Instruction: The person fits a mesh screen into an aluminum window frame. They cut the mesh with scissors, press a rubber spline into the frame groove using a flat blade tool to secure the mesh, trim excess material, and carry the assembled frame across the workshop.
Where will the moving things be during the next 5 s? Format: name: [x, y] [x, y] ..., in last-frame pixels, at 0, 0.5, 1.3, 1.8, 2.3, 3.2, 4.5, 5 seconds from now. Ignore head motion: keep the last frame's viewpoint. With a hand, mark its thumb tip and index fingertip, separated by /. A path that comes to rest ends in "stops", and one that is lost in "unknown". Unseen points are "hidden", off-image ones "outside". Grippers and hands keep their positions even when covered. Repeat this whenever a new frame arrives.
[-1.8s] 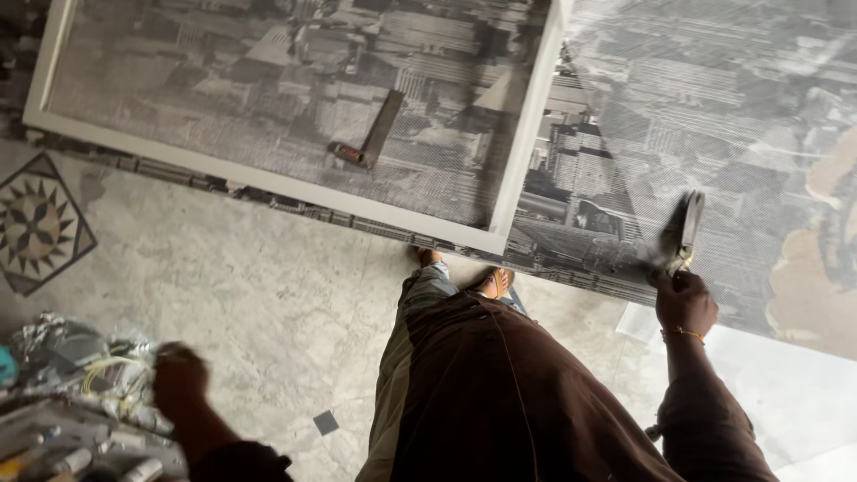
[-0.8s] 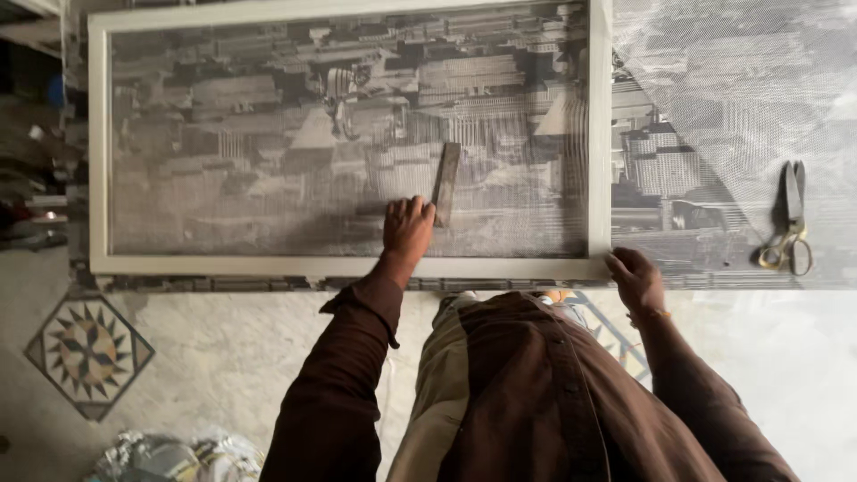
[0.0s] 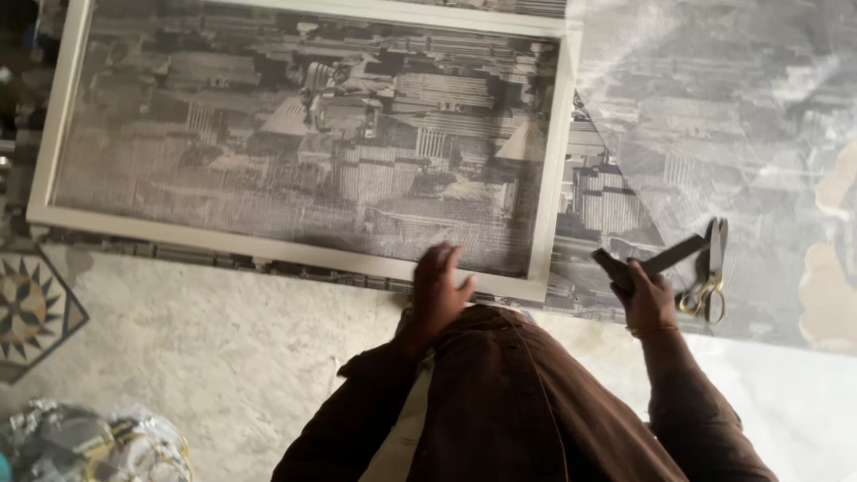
metal try square: [656, 264] [632, 243] stops
aluminum window frame with mesh screen: [311, 134] [320, 153] [322, 154] [318, 144] [333, 144] [316, 115] [271, 152] [276, 162]
left hand: [474, 277]/[461, 244] [378, 267]/[344, 273] [310, 264]/[297, 268] [281, 267]/[269, 264] [289, 286]/[271, 266] [194, 325]/[203, 318] [297, 319]/[295, 301] [322, 316]/[325, 304]
right hand: [634, 259]/[624, 257] [600, 251]/[593, 249] [536, 265]/[529, 267] [487, 319]/[484, 321] [440, 371]/[441, 380] [214, 357]/[222, 344] [340, 314]/[338, 303] [350, 310]/[347, 304]

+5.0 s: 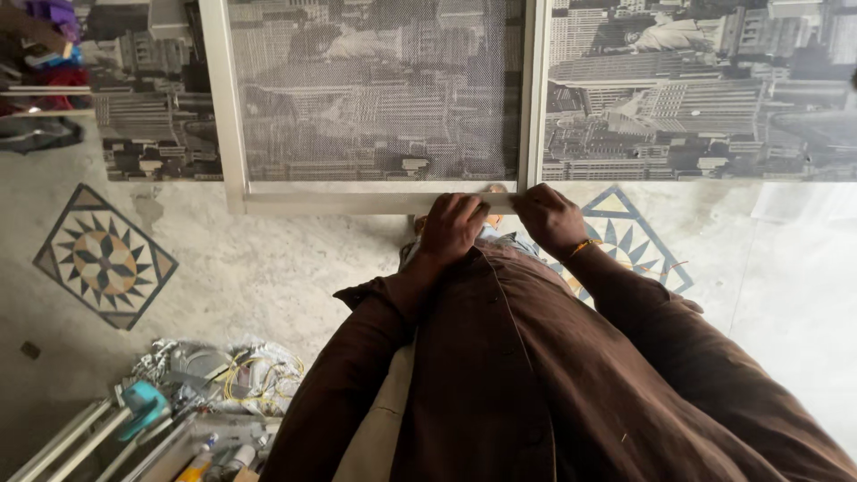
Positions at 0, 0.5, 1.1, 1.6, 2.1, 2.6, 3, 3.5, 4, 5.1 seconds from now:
large brass-handled scissors: outside outside outside outside outside outside [649, 107] [610, 129] [605, 148] [596, 155]
aluminum window frame with mesh screen: [378, 33] [367, 4] [405, 100] [441, 85] [433, 78] [422, 65] [427, 43] [423, 42] [423, 33] [430, 16]
left hand: [483, 218]/[485, 204] [487, 219]/[486, 206] [493, 204]/[489, 217] [491, 193]/[494, 212] [458, 186]/[468, 201] [427, 194]/[434, 194] [428, 197]/[436, 194] [359, 189]/[372, 202] [339, 192]/[344, 196] [266, 199]/[279, 196]
right hand: [516, 208]/[512, 200] [603, 212]/[607, 201] outside outside outside outside [671, 145]/[672, 113] [632, 169]/[637, 139] [620, 188]/[632, 166] [615, 192]/[622, 174]

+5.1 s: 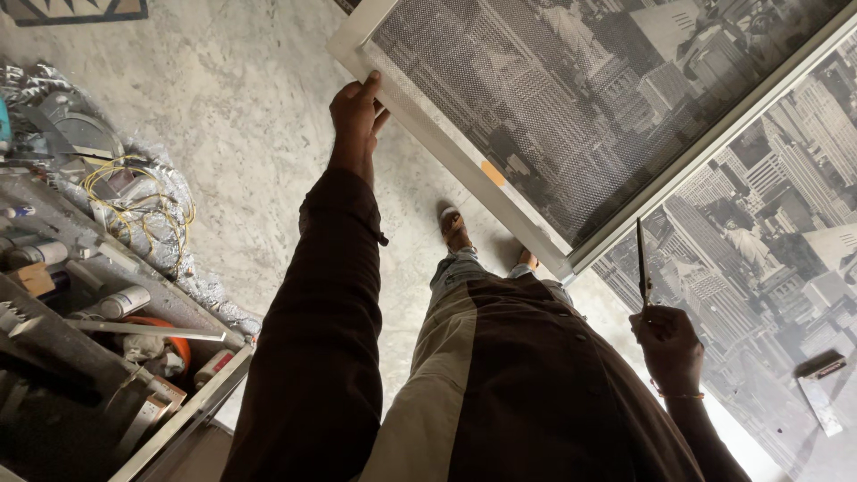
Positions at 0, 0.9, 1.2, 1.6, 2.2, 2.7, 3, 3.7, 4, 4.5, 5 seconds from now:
large brass-handled scissors: [644, 284] [626, 302] [613, 296] [586, 282] [581, 280] [578, 277] [573, 271] [568, 265] [564, 257] [564, 255] [555, 244]
aluminum window frame with mesh screen: [616, 67] [688, 150] stops
left hand: [376, 67]/[381, 75] [567, 272]/[555, 266] [557, 261]/[549, 262] [554, 257]/[546, 258] [550, 255]/[549, 259] [549, 256]/[547, 258] [549, 254]/[549, 257] [545, 263]/[547, 265] [541, 264]/[544, 270] [536, 267]/[539, 272] [537, 272]/[541, 277]
right hand: [635, 320]/[648, 312] [671, 329]/[645, 337] [640, 309]/[624, 323] [612, 295]/[598, 309] [606, 302]/[593, 307] [600, 298]/[592, 307] [595, 287]/[583, 301] [588, 283]/[579, 294] [585, 277]/[573, 287] [585, 276]/[577, 286] [575, 262]/[571, 275]

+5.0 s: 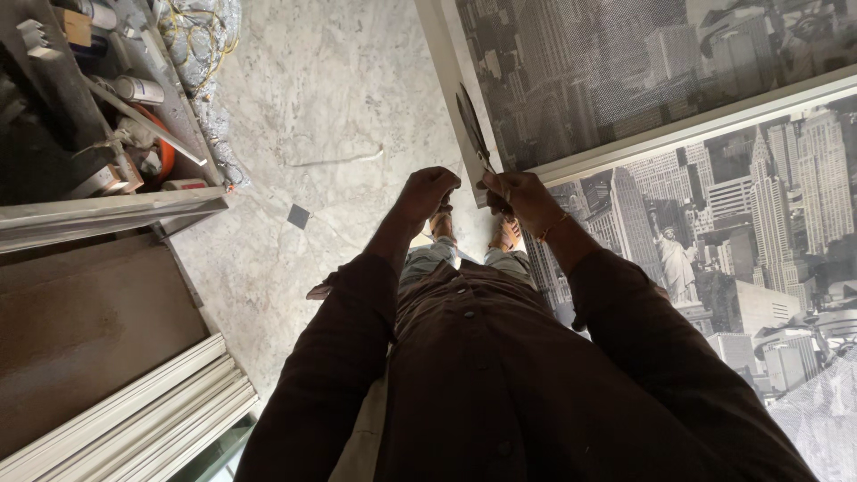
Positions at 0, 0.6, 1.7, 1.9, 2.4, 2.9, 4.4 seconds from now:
large brass-handled scissors: [481, 150] [479, 125] [469, 95] [465, 82] [465, 70] [461, 60] [453, 41]
left hand: [456, 179]/[458, 188] [447, 182]/[451, 190] [430, 193]/[433, 197] [427, 190]/[432, 195] [421, 189]/[426, 195] [411, 185]/[413, 191] [392, 191]/[394, 195]
right hand: [490, 176]/[484, 196] [485, 144]/[476, 168] [478, 118]/[470, 141] [475, 107]/[469, 132] [475, 89]/[467, 119] [477, 76]/[460, 109] [460, 65]/[454, 90]

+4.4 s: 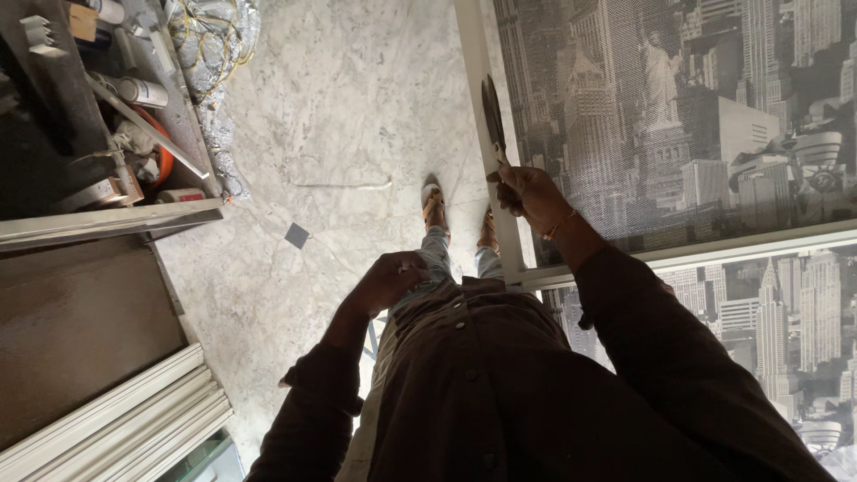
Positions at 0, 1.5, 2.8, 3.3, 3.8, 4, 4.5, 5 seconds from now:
large brass-handled scissors: [498, 142] [490, 74] [480, 14] [476, 10] [453, 159] [458, 210] [642, 307] [638, 444]
left hand: [426, 276]/[426, 278] [417, 287]/[421, 289] [411, 297]/[412, 299] [409, 296]/[411, 299] [356, 256]/[354, 262] [290, 250]/[295, 246] [423, 226]/[426, 213] [500, 227]/[498, 233]
right hand: [504, 167]/[492, 183] [493, 99]/[487, 121] [490, 31]/[475, 68] [474, 34]/[469, 62] [459, 178]/[457, 204] [471, 231]/[465, 249] [612, 328]/[609, 321] [609, 435]/[614, 449]

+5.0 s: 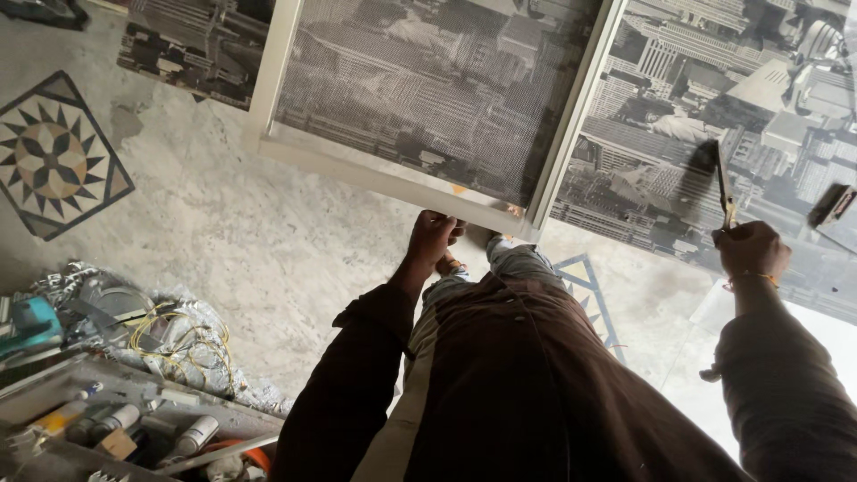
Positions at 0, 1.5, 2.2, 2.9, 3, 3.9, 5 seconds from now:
aluminum window frame with mesh screen: [442, 54] [457, 25] [465, 12] [472, 38] [470, 41] [467, 49] [476, 22]
left hand: [454, 214]/[459, 218] [509, 208]/[505, 211] [482, 213]/[488, 204] [502, 212]/[506, 206] [499, 210]/[502, 207] [482, 207]/[481, 207] [454, 207]/[454, 204]
right hand: [709, 224]/[725, 228] [521, 216]/[540, 206] [520, 230]/[537, 238] [519, 219]/[520, 214] [519, 218]/[520, 213] [495, 219]/[501, 213] [493, 223]/[503, 214]

